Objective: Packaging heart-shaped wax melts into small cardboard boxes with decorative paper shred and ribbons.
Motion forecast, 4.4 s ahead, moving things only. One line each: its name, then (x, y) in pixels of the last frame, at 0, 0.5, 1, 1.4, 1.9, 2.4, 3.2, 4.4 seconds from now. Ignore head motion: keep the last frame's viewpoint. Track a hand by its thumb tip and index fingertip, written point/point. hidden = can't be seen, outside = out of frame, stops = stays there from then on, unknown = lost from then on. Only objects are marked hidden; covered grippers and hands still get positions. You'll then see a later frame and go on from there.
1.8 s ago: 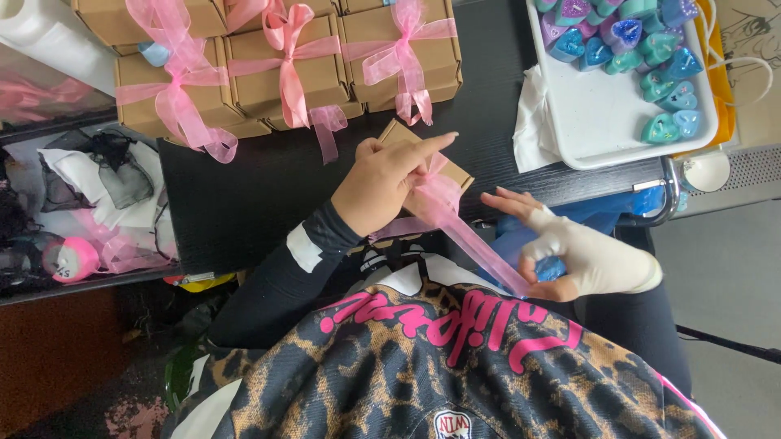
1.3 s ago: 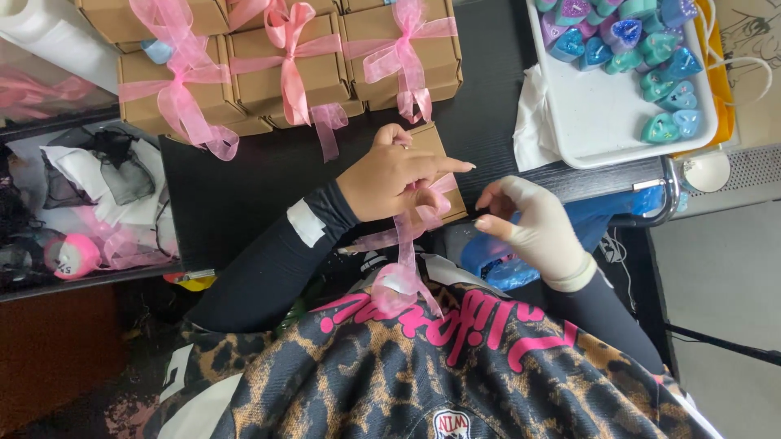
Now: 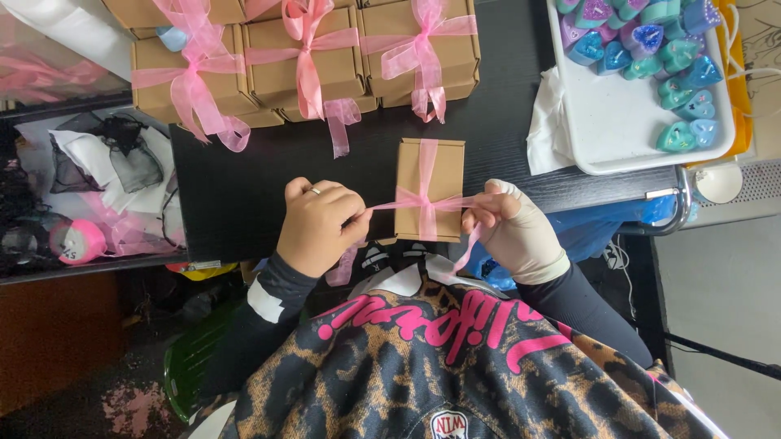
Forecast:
sheer pink ribbon: (425, 202) (424, 200) (420, 205) (419, 202) (427, 204) (426, 206) (425, 206) (445, 200)
left hand: (369, 213)/(353, 223) (361, 213)/(347, 221) (360, 213)/(344, 222) (384, 258)/(360, 253) (389, 243)/(388, 230) (395, 257)/(396, 250) (431, 226)/(433, 200) (439, 213)/(446, 193)
right hand: (492, 197)/(493, 204) (475, 203)/(501, 214) (465, 226)/(416, 204) (463, 228)/(430, 208) (474, 229)/(439, 209) (471, 228)/(442, 214) (464, 223)/(444, 215) (490, 193)/(486, 180)

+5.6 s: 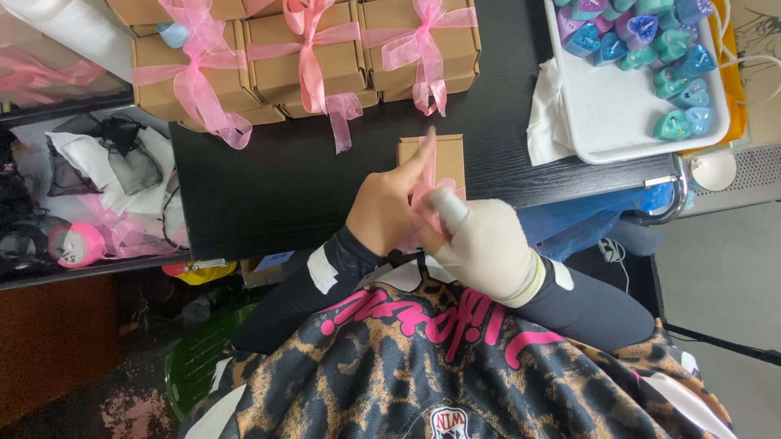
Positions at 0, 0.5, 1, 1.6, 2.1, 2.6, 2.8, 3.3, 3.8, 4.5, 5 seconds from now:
small closed cardboard gift box: (432, 183) (427, 183) (433, 188) (432, 191) (428, 192) (434, 192) (431, 191) (438, 194) (434, 196) (437, 200) (436, 192)
sheer pink ribbon: (430, 196) (431, 199) (433, 210) (433, 206) (432, 210) (434, 211) (431, 209) (440, 212) (435, 215) (438, 216) (439, 209)
left hand: (440, 207)/(414, 127) (429, 199)/(432, 187) (431, 207)/(439, 204) (436, 214)/(436, 160) (415, 212)/(407, 170) (381, 219)/(367, 188) (378, 214)/(364, 184) (392, 224)/(390, 221) (381, 227)/(382, 225) (385, 223)/(378, 225) (400, 226)/(389, 233)
right hand: (417, 218)/(431, 208) (439, 229)/(447, 219) (442, 204)/(451, 199) (443, 222)/(453, 203) (464, 202)/(477, 207) (486, 200)/(501, 205) (489, 201)/(496, 202) (497, 190)/(509, 194) (485, 190)/(497, 189) (486, 192)/(511, 200) (465, 193)/(490, 170)

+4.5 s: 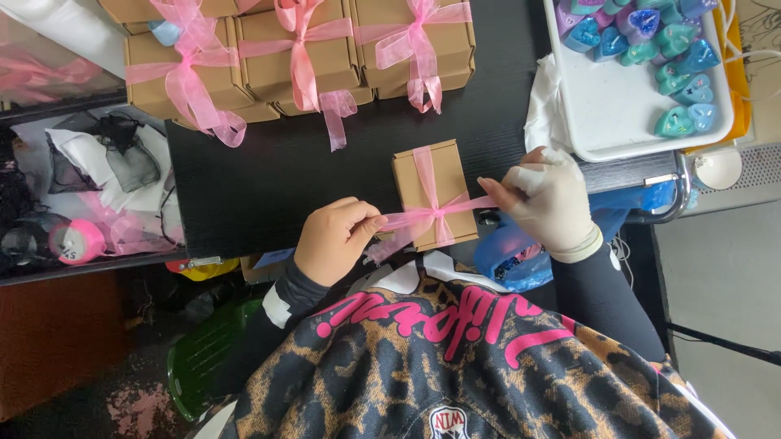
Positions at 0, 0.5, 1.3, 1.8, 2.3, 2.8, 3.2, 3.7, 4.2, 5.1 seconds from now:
small closed cardboard gift box: (436, 195) (435, 187) (418, 184) outside outside outside hidden hidden hidden hidden
sheer pink ribbon: (437, 212) (438, 204) (445, 187) outside outside outside hidden hidden hidden hidden
left hand: (384, 219)/(377, 221) (399, 222)/(388, 229) (324, 222)/(320, 221) (314, 238)/(308, 235) (312, 234)/(306, 231) (335, 252)/(332, 254) (377, 248)/(388, 230) (373, 218)/(387, 221) (371, 216)/(384, 219) (384, 225)/(401, 230)
right hand: (486, 187)/(511, 195) (463, 188)/(490, 165) (431, 225)/(423, 137) outside outside (455, 201)/(462, 156) (485, 253)/(479, 239) (479, 258)/(475, 247) (464, 255)/(460, 242) (474, 263)/(453, 229)

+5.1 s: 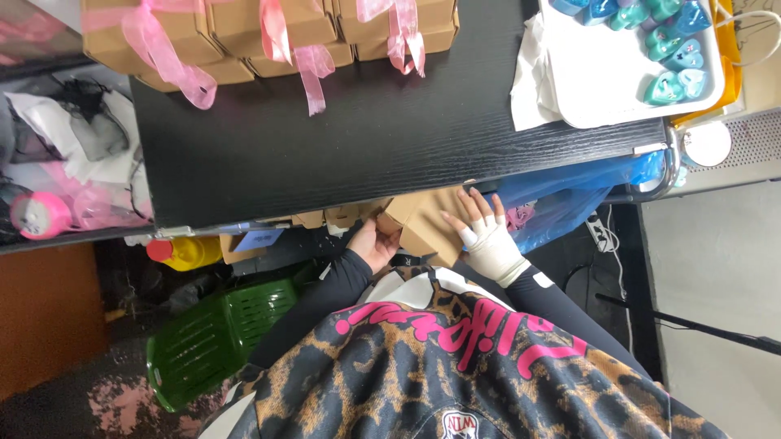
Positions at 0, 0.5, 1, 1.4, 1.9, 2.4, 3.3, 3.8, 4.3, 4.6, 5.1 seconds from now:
empty cardboard box with hinged lid: (425, 222) (464, 230) (420, 218) (387, 111) (407, 105) stops
left hand: (373, 212)/(391, 217) (389, 224)/(387, 221) (394, 252)/(390, 204) (349, 140)/(338, 91) (400, 193)/(402, 188) (463, 216)/(464, 209) (435, 233)/(448, 208) (439, 204)/(450, 187) (469, 229)/(462, 186) (453, 223)/(446, 203) (448, 220)/(441, 207)
right hand: (463, 250)/(442, 214) (510, 226)/(498, 211) (468, 190)/(449, 168) (508, 187)/(580, 177) (459, 229)/(468, 215) (431, 246)/(426, 220) (438, 214)/(431, 201) (499, 196)/(491, 188) (499, 194)/(485, 187) (487, 199)/(481, 183) (465, 215)/(469, 192)

